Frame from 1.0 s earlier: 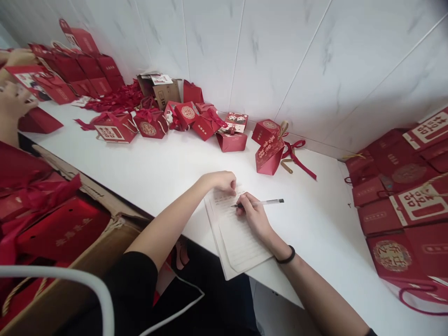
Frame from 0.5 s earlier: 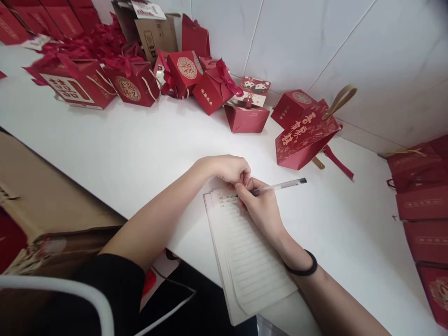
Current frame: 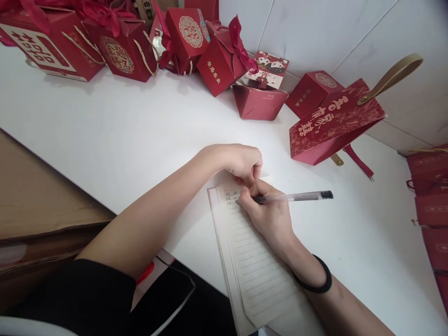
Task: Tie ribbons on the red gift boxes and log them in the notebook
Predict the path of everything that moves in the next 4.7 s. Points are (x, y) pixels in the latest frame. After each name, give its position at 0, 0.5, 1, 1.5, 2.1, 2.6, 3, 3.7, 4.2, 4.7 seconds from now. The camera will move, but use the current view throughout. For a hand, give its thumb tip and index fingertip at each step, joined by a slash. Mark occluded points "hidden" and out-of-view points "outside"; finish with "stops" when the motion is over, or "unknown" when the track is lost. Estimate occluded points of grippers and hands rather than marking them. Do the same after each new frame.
clear pen with black ends: (287, 197) (290, 197) (298, 195) (293, 195) (305, 189) (314, 189) (305, 186) (282, 185) (279, 187) (395, 240)
red gift box with petal top and ribbon bow: (222, 62) (222, 62) (222, 62) (222, 62) (222, 62) (222, 62) (222, 62) (219, 51) (256, 53) (347, 58)
left hand: (247, 187)/(251, 185) (248, 188)/(252, 185) (251, 189)/(253, 185) (251, 189)/(253, 185) (255, 190)/(253, 184) (265, 156)/(246, 158) (226, 115)/(223, 116) (222, 81)/(203, 38) unknown
right hand: (247, 192)/(258, 205) (249, 192)/(262, 204) (251, 190)/(266, 205) (250, 190)/(263, 205) (260, 183)/(278, 199) (275, 174)/(278, 186) (292, 165)/(269, 175) (274, 162)/(247, 177) (272, 161)/(246, 178) (425, 189)/(384, 188)

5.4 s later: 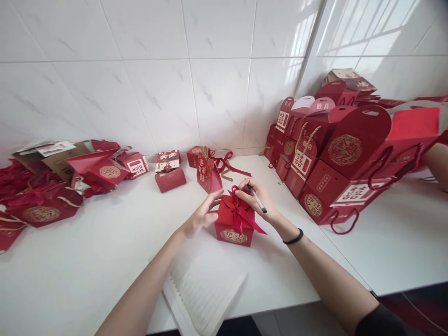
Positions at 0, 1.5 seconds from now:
clear pen with black ends: (256, 198) (248, 218)
red gift box with petal top and ribbon bow: (235, 221) (226, 212)
left hand: (222, 212)/(227, 191) (215, 199)/(212, 208)
right hand: (236, 190)/(241, 192) (247, 199)/(245, 192)

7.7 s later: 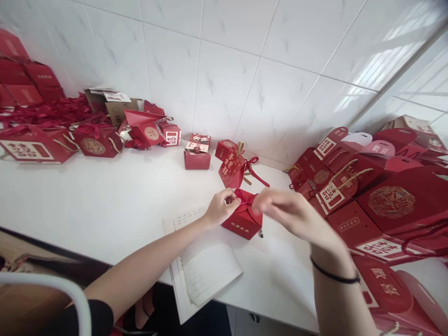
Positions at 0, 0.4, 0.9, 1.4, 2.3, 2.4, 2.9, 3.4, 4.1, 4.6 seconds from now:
left hand: (240, 200)/(232, 207) (242, 203)/(238, 214) (242, 207)/(245, 187) (245, 200)/(244, 196) (242, 207)/(240, 210) (242, 207)/(240, 209) (244, 206)/(243, 209) (249, 211)/(249, 212) (245, 204)/(243, 207) (244, 209)/(241, 210)

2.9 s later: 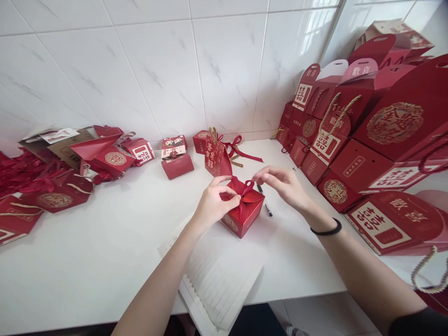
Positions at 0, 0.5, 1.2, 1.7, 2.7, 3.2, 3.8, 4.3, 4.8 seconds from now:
right hand: (257, 184)/(254, 188) (246, 183)/(247, 184) (253, 194)/(259, 193) (257, 203)/(253, 203) (259, 208)/(254, 211) (260, 208)/(254, 212) (264, 211)/(264, 216) (232, 234)/(231, 214) (237, 223)/(233, 225)

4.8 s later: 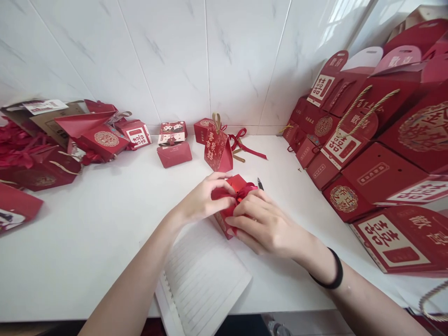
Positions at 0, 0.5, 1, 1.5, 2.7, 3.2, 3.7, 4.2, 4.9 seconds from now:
red gift box with petal top and ribbon bow: (233, 206) (237, 203) (242, 213) (242, 214) (241, 215) (244, 217) (247, 219) (242, 216) (242, 215)
left hand: (234, 198)/(236, 200) (238, 197)/(236, 201) (242, 201)/(239, 205) (242, 203)/(241, 206) (243, 204)/(239, 208) (244, 211)/(241, 210) (242, 210)/(240, 211) (241, 203)/(238, 206) (242, 203)/(238, 206)
right hand: (233, 225)/(229, 226) (233, 233)/(226, 239) (260, 196)/(255, 196) (253, 193)/(259, 200) (256, 191)/(255, 185) unknown

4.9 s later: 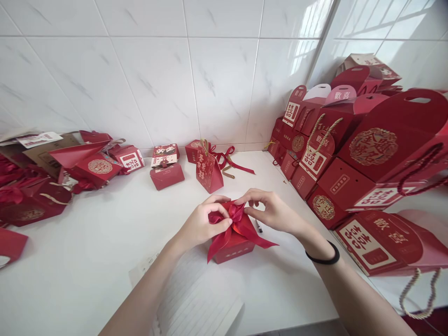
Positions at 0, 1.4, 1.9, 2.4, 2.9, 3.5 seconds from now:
left hand: (232, 221)/(229, 224) (237, 227)/(235, 230) (237, 228)/(235, 232) (234, 226)/(233, 224) (220, 221)/(204, 239) (213, 220)/(211, 232)
right hand: (244, 209)/(234, 208) (240, 211)/(240, 208) (241, 211)/(243, 210) (241, 215)/(254, 215) (245, 219)/(260, 224) (245, 219)/(259, 226)

